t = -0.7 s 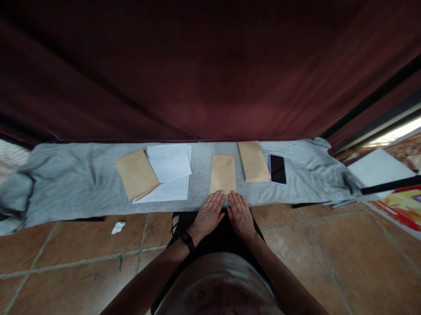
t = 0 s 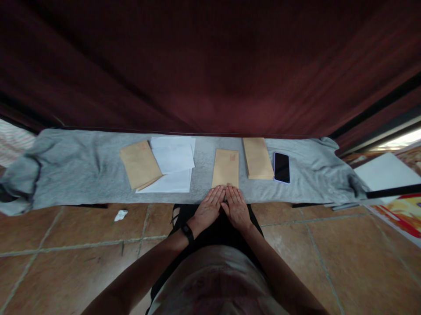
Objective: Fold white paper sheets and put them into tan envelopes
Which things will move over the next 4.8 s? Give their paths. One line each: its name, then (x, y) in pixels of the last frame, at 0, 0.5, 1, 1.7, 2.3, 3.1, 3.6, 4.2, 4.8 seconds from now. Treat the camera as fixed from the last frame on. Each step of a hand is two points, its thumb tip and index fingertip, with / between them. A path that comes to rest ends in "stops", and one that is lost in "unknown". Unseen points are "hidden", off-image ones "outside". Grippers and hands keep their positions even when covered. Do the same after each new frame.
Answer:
tan envelope: (226, 170) (226, 170) (227, 168) (226, 171) (227, 170) (226, 170) (238, 161) (224, 167) (221, 168)
left hand: (218, 207)/(226, 191) (222, 205)/(221, 189) (232, 182)/(234, 170) (234, 165)/(238, 156) (222, 199)/(224, 184) (219, 189)/(215, 176) (227, 185)/(225, 181) (222, 185)/(216, 185) (214, 185)/(211, 186)
right hand: (222, 204)/(225, 189) (228, 204)/(231, 189) (228, 204)/(231, 189) (230, 203)/(231, 187) (229, 203)/(231, 189) (225, 200)/(231, 187) (239, 183)/(232, 185) (228, 188)/(221, 193) (226, 200)/(222, 188)

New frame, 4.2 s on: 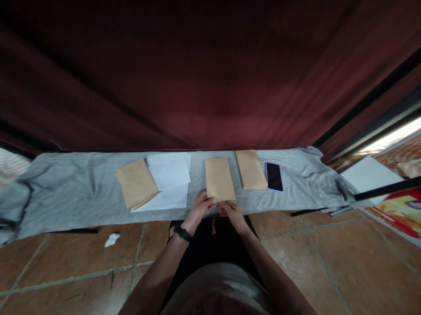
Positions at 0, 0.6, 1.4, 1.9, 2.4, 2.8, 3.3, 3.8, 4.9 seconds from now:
left hand: (217, 198)/(212, 198) (211, 199)/(207, 200) (222, 174)/(225, 166) (225, 176)/(228, 168) (226, 185)/(229, 176) (227, 192)/(230, 183) (227, 198)/(231, 189) (227, 209)/(229, 194) (219, 218)/(224, 200)
right hand: (224, 200)/(217, 206) (222, 212)/(218, 201) (223, 211)/(218, 200) unknown

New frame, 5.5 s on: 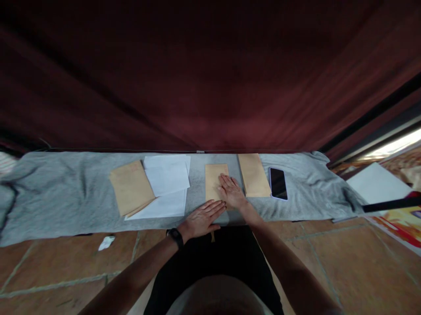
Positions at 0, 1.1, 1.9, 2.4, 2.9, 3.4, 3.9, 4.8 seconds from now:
left hand: (221, 228)/(226, 209) (220, 228)/(228, 212) (220, 226)/(226, 210) (210, 225)/(215, 209) (215, 228)/(216, 210) (211, 228)/(212, 210) (220, 229)/(220, 210) (217, 230)/(216, 210)
right hand: (220, 189)/(219, 177) (216, 177)/(218, 167) (224, 197)/(224, 186) (224, 212)/(222, 199) (223, 223)/(222, 208) (230, 222)/(229, 207) (228, 221)/(226, 207) (233, 209)/(232, 205)

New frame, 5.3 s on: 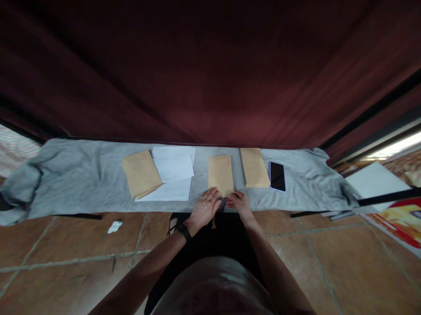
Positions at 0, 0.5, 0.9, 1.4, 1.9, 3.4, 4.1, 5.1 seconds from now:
tan envelope: (221, 176) (221, 174) (224, 172) (222, 169) (231, 168) (262, 163) (261, 163) (256, 164)
left hand: (220, 203)/(221, 193) (227, 178)/(230, 169) (220, 180)/(218, 170) (214, 190)/(212, 190) (226, 195)/(225, 192) (252, 183)/(249, 182) (250, 181)/(246, 179) (193, 176)/(185, 167)
right hand: (228, 193)/(228, 196) (228, 192)/(229, 196) (230, 192)/(231, 194) (232, 190)/(230, 190) (240, 192)/(238, 192) (270, 185)/(271, 185) (267, 184)/(266, 183) (259, 193)/(255, 190)

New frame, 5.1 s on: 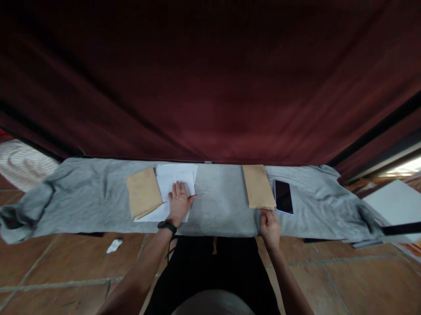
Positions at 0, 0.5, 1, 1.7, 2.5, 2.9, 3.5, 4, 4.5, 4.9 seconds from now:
white paper sheet: (176, 181) (176, 182) (218, 210) (221, 211) (220, 201) (219, 200) (217, 202) (217, 200) stops
left hand: (194, 195)/(187, 185) (183, 195)/(187, 190) (227, 231)/(234, 220) (208, 212)/(203, 198) (204, 211)/(204, 207) (197, 198)/(196, 197) (193, 207)/(207, 202) (208, 195)/(215, 187) (222, 187)/(223, 178) (217, 213)/(222, 202)
right hand: (264, 216)/(259, 212) (263, 216)/(259, 212) (245, 209)/(244, 205) (240, 212)/(239, 201) (246, 195)/(246, 197) (250, 203)/(249, 201) (246, 228)/(236, 220) (245, 231)/(233, 214) (240, 232)/(231, 215) (241, 228)/(232, 215)

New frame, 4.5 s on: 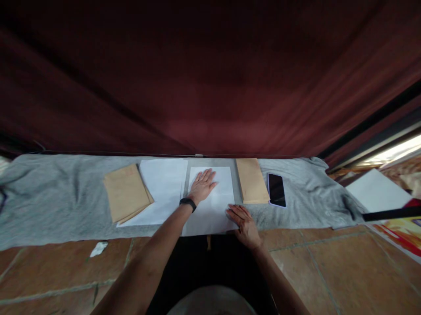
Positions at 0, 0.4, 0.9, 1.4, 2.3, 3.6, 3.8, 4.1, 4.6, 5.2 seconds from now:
left hand: (215, 184)/(215, 174) (210, 211)/(215, 200) (186, 227)/(196, 219) (186, 233)/(193, 230) (182, 230)/(196, 221) (189, 223)/(191, 223) (188, 215)/(188, 220) (188, 213)/(187, 219) (189, 219)/(190, 220) (190, 200)/(187, 205)
right hand: (234, 229)/(225, 213) (235, 225)/(226, 213) (235, 223)/(226, 216) (236, 226)/(229, 222) (216, 206)/(215, 193) (238, 226)/(232, 222) (235, 214)/(234, 217) (236, 211)/(234, 214) (234, 214)/(232, 214) (231, 200)/(233, 200)

